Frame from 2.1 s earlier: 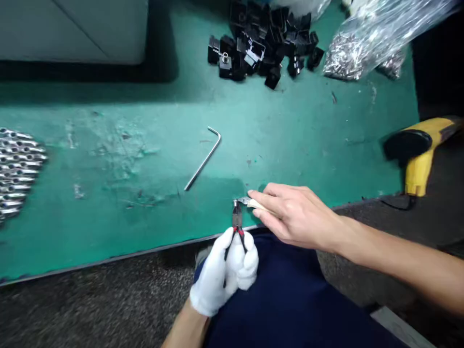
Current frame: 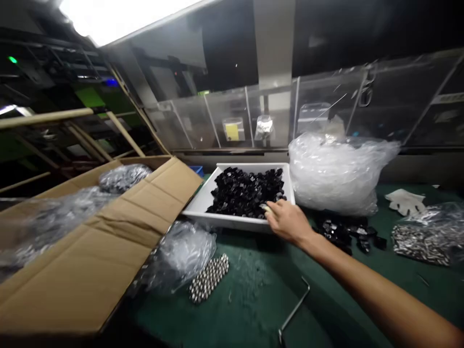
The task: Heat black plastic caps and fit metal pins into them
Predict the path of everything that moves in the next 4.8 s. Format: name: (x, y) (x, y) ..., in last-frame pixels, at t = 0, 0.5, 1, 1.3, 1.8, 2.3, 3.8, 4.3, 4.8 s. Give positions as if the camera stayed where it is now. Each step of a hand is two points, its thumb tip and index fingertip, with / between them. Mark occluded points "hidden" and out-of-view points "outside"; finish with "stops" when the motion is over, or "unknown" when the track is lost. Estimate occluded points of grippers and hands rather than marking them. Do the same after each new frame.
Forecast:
red and black handled cutters: hidden (202, 323) (202, 310) (204, 305) (202, 307) (196, 324) hidden hidden hidden
cream handled pliers: (268, 209) (350, 283) (360, 307) (243, 309) (220, 307) (225, 309) (380, 264) (366, 248) (377, 298)
black plastic cap with metal pin: hidden hidden hidden hidden hidden hidden (350, 243) (350, 243) (348, 275)
right hand: (268, 212)/(268, 207) (352, 295)/(342, 272) (359, 320)/(348, 291) (249, 312)/(245, 298) (225, 310)/(223, 299) (227, 312)/(228, 297) (378, 267)/(377, 260) (368, 256)/(370, 252) (374, 304)/(370, 280)

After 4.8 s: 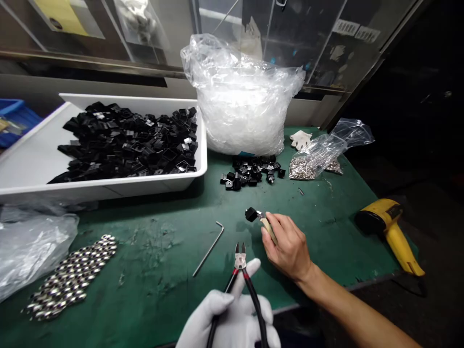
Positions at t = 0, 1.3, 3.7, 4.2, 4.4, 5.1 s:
red and black handled cutters: hidden (249, 289) (216, 270) (218, 266) (212, 271) (198, 285)
cream handled pliers: (268, 226) (270, 251) (310, 199) stops
yellow heat gun: (383, 216) (383, 216) hidden hidden hidden (307, 274)
black plastic cap with metal pin: (251, 215) (255, 243) (223, 246) (220, 243) (213, 246) (194, 256)
right hand: (266, 230)/(265, 213) (267, 256)/(271, 240) unknown

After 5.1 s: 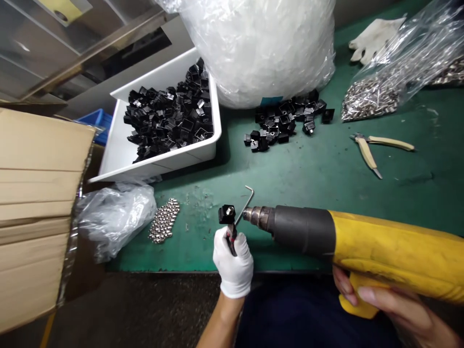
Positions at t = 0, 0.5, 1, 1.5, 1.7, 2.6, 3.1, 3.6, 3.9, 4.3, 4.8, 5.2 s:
yellow heat gun: (355, 242) (355, 242) (355, 242) (358, 242) (358, 242) (360, 242) (361, 242) (363, 241) (364, 239) (363, 240) (365, 241) (367, 243)
right hand: (359, 280)/(346, 289) (359, 283)/(348, 291) (364, 279)/(350, 289) (363, 284)/(352, 293) (362, 280)/(351, 290) (362, 282)/(353, 288) (362, 281)/(353, 290) (365, 283)/(354, 289) (367, 281)/(354, 288) (367, 283)/(352, 290) (370, 289)/(350, 288) (371, 291)/(349, 289)

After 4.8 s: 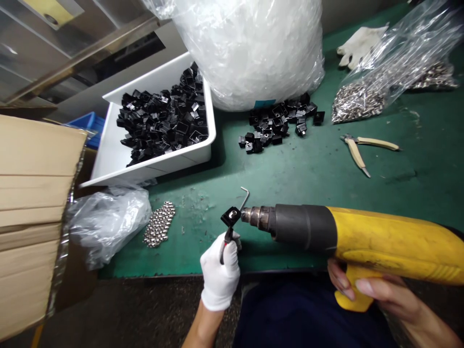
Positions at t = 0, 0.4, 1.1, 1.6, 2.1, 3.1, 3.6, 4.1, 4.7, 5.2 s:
red and black handled cutters: (227, 240) (227, 238) (227, 235) (229, 238) (230, 238) (230, 238) (234, 235) stops
yellow heat gun: (353, 237) (354, 238) (357, 234) (355, 231) (353, 232) (352, 232) (370, 230) stops
black plastic cap with metal pin: (231, 217) (230, 216) (230, 213) (233, 217) (235, 217) (236, 217) (244, 216) stops
left hand: (231, 244)/(236, 240) (231, 242)/(236, 240) (228, 241)/(240, 243) (228, 243)/(242, 248) (228, 242)/(241, 249) (229, 242)/(241, 249) (233, 241)/(244, 248) stops
right hand: (360, 283)/(343, 284) (362, 285)/(342, 285) (367, 284)/(347, 287) (364, 283)/(342, 281) (363, 282)/(341, 281) (361, 283)/(342, 283) (383, 282)/(362, 280) (382, 280)/(363, 278) (386, 280)/(366, 278) (390, 280)/(366, 277)

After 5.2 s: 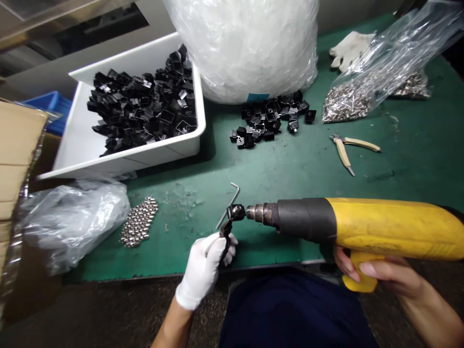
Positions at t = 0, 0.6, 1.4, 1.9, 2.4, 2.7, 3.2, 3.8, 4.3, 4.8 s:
right hand: (369, 271)/(348, 269) (372, 270)/(350, 269) (370, 268)/(349, 266) (371, 268)/(350, 268) (371, 269)/(347, 264) (371, 269)/(349, 268) (372, 268)/(350, 268) (374, 267)/(347, 262) (371, 266)/(346, 261) (368, 267)/(342, 258)

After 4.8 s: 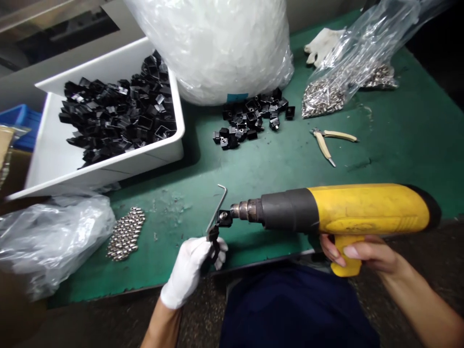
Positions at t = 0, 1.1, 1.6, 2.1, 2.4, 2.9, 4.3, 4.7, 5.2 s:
red and black handled cutters: (213, 238) (207, 247) (208, 246) (206, 247) (208, 247) (208, 248) hidden (209, 237) (189, 243)
yellow heat gun: (339, 210) (332, 207) (335, 207) (334, 208) (334, 208) (334, 208) outside outside outside
black plastic cap with metal pin: (225, 218) (221, 229) (223, 229) (222, 230) (223, 231) (225, 232) hidden (220, 214) (190, 216)
left hand: (215, 241)/(226, 250) (202, 241)/(221, 265) (203, 242)/(221, 269) (203, 241)/(221, 268) (203, 241)/(219, 271) (205, 242)/(220, 275) unknown
right hand: (351, 254)/(328, 247) (356, 255)/(337, 256) (357, 256)/(332, 251) (357, 256)/(330, 250) (358, 256)/(328, 248) (357, 256)/(330, 252) outside unknown

